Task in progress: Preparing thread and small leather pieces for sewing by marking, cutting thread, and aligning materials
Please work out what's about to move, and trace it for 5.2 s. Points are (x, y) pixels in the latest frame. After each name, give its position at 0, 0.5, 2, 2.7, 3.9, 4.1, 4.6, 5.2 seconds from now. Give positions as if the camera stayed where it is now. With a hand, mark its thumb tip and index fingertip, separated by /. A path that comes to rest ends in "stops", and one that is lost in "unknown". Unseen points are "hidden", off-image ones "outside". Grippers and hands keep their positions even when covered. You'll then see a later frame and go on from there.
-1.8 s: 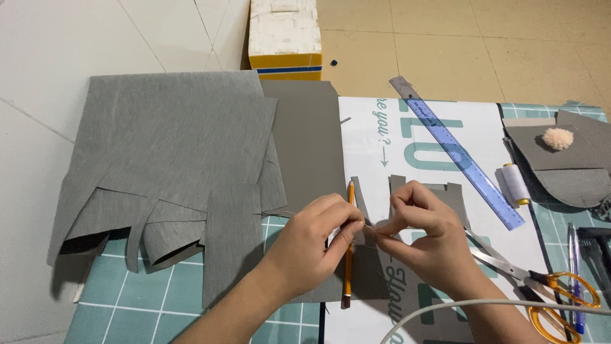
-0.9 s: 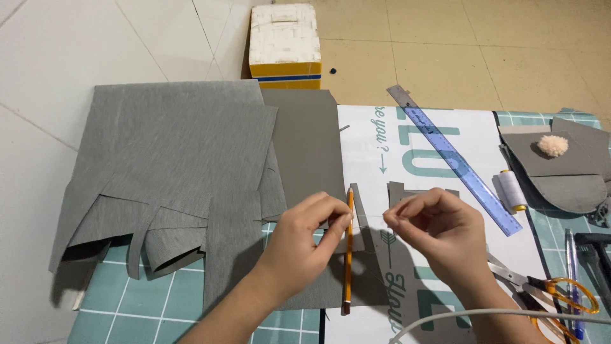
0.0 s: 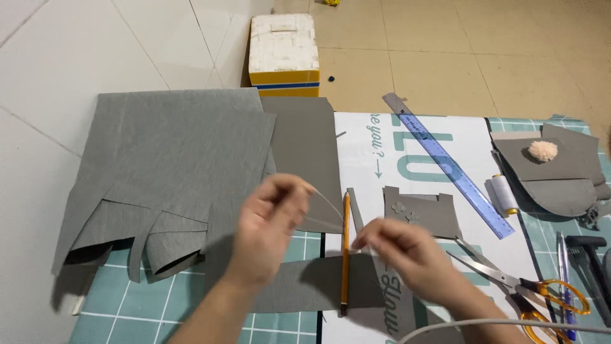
notched grey leather piece: (420, 212) (420, 212) (420, 212) (409, 211) (392, 219) (397, 244) (394, 256) (404, 249)
needle with white thread: (329, 204) (339, 192) outside hidden (485, 173) hidden hidden hidden
small grey leather flower: (398, 208) (398, 208) (398, 208) hidden hidden hidden hidden (386, 242)
left hand: (303, 196)/(312, 196) (231, 159)/(239, 156) (339, 208)/(329, 229) (392, 205)/(389, 183) (366, 224)/(355, 192) (371, 238)/(367, 211) (380, 245)/(375, 226) (379, 243)/(375, 233)
right hand: (366, 243)/(353, 247) (449, 197)/(441, 197) outside (419, 215)/(430, 208) (454, 182)/(468, 191) (416, 219)/(457, 221) (393, 244)/(421, 233) (397, 240)/(436, 228)

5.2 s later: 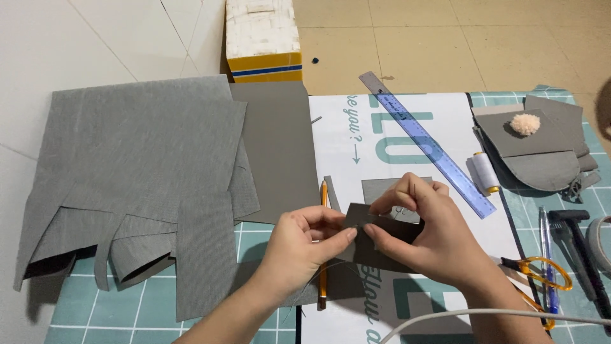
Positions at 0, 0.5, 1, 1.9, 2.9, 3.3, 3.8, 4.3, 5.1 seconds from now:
notched grey leather piece: (380, 239) (380, 237) (367, 220) (361, 222) (376, 263) (386, 286) (371, 275) (366, 277) (366, 273)
needle with white thread: hidden hidden (429, 186) (435, 166) (385, 225) hidden hidden hidden hidden
small grey leather flower: (361, 232) (361, 231) (344, 213) hidden hidden (359, 262) (347, 249) stops
left hand: (353, 234)/(351, 223) (356, 232)/(353, 225) (337, 214)/(332, 217) (338, 228)/(342, 218) (346, 250)/(359, 244) (347, 260)/(346, 253) (339, 249)/(337, 249) stops
right hand: (370, 230)/(409, 216) (370, 227)/(408, 216) (464, 173)/(447, 205) (438, 169)/(450, 164) (406, 217)/(386, 238) (372, 241)/(372, 242) (356, 239)/(344, 236) (355, 241)/(360, 243) (363, 239)/(352, 239)

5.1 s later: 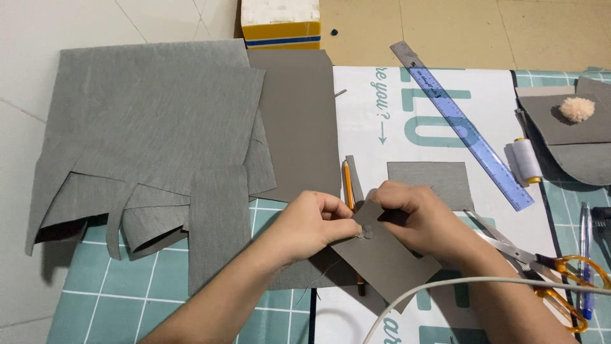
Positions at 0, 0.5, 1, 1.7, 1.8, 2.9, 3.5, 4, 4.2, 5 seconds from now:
notched grey leather piece: (384, 260) (383, 259) (382, 255) (378, 254) (379, 254) (386, 253) (377, 245) (362, 225) (346, 198) (339, 172)
needle with white thread: hidden hidden (371, 227) (367, 227) (366, 227) (365, 223) (359, 216) (556, 135) (478, 166) (368, 176)
small grey leather flower: (366, 231) (365, 229) (367, 230) (364, 229) (365, 229) hidden hidden (352, 204) (330, 176) (324, 161)
left hand: (361, 233)/(356, 232) (362, 230)/(356, 230) (361, 229)/(355, 230) (360, 230)/(358, 231) (358, 232)/(357, 230) (363, 221)/(359, 223) (357, 214)/(354, 220) (349, 202)/(339, 208) (322, 177)/(313, 181) (315, 163)/(309, 167)
right hand: (383, 225)/(372, 224) (386, 226)/(371, 218) (381, 230)/(380, 232) (373, 231)/(377, 236) (374, 232)/(378, 237) (371, 227)/(371, 222) (370, 217)/(368, 215) (521, 154)/(539, 145) (599, 158)/outside outside

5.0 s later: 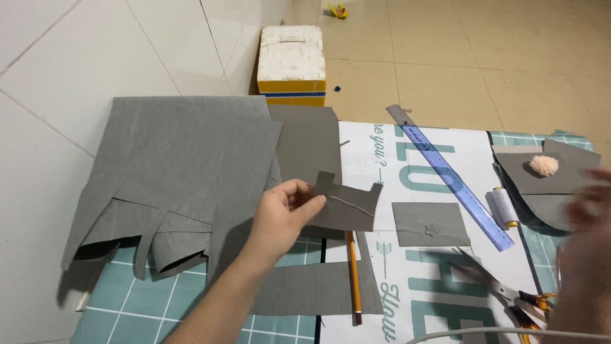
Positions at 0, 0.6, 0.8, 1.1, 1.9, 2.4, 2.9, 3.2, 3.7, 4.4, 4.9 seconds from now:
notched grey leather piece: (344, 207) (375, 224) (378, 223) (377, 223) (379, 222) (377, 223) (379, 223) (378, 222) (380, 223) (389, 227) (380, 220)
needle with white thread: (368, 213) (369, 230) (369, 230) (369, 230) (369, 230) (370, 231) (371, 231) (371, 230) (373, 231) (370, 237) (368, 242)
small grey leather flower: (331, 197) (365, 221) (365, 220) (366, 221) (367, 221) (367, 224) (368, 225) (367, 223) (369, 224) hidden hidden
left hand: (324, 199)/(318, 202) (358, 222)/(351, 231) (359, 224)/(352, 231) (359, 224)/(350, 232) (359, 225)/(351, 232) (360, 226)/(357, 232) (362, 226)/(357, 233) (361, 226)/(354, 234) (362, 228)/(360, 231) (365, 237)/(371, 230) (356, 229)/(360, 221)
right hand: (588, 174)/(560, 178) (379, 246)/(385, 248) (378, 246)/(385, 250) (379, 247)/(388, 253) (380, 249)/(388, 254) (380, 248)/(386, 252) (379, 247)/(387, 253) (379, 246)/(385, 252) (381, 246)/(387, 251) (384, 245)/(389, 243) (375, 250)/(383, 258)

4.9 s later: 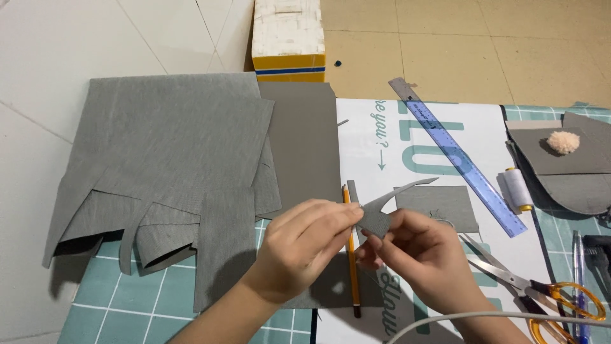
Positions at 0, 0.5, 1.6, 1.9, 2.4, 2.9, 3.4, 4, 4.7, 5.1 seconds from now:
notched grey leather piece: (380, 210) (385, 218) (416, 274) (425, 294) (403, 314) (351, 340) (392, 308) (400, 277) (363, 208) (354, 197)
needle with white thread: (367, 233) (364, 202) (389, 228) (428, 206) (479, 230) hidden hidden hidden (379, 228) (385, 219)
small grey leather flower: hidden hidden hidden hidden (362, 277) (329, 314) (355, 265) (377, 234) hidden hidden
left hand: (352, 221)/(357, 213) (356, 226)/(361, 215) (360, 240)/(375, 243) (374, 252)/(373, 243) (356, 276)/(342, 261) (319, 302)/(315, 279) (345, 264)/(337, 249) (364, 232)/(353, 211) (365, 223)/(376, 222) (360, 219)/(362, 220)
right hand: (374, 242)/(383, 250) (373, 239)/(373, 239) (398, 218)/(399, 220) (481, 170)/(478, 168) outside/(602, 157) unknown

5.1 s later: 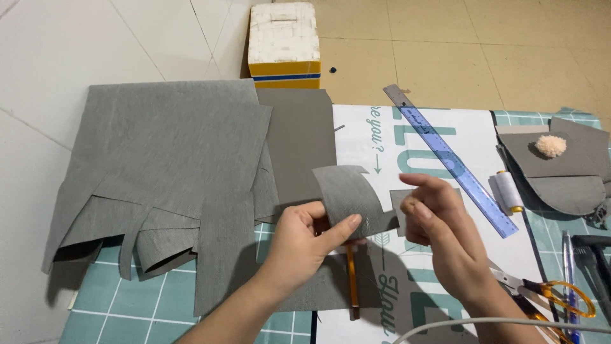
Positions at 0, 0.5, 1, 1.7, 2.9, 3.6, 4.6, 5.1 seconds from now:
notched grey leather piece: (351, 199) (341, 192) (342, 193) (343, 194) (389, 279) (366, 278) (384, 280) (371, 233)
needle with white thread: (382, 220) (368, 227) (373, 226) (373, 225) hidden hidden hidden hidden
left hand: (358, 220)/(359, 222) (357, 220)/(321, 242) (357, 220)/(333, 237) (358, 220)/(332, 242) (353, 238)/(366, 231) (357, 238)/(366, 240) (361, 234)/(372, 239) (343, 207)/(357, 200)
right hand: (418, 211)/(400, 183) (381, 239)/(381, 241) (389, 233)/(388, 234) (389, 233)/(386, 233) (391, 246)/(391, 235) (387, 243)/(370, 226) (392, 249)/(379, 242) (386, 231)/(382, 238)

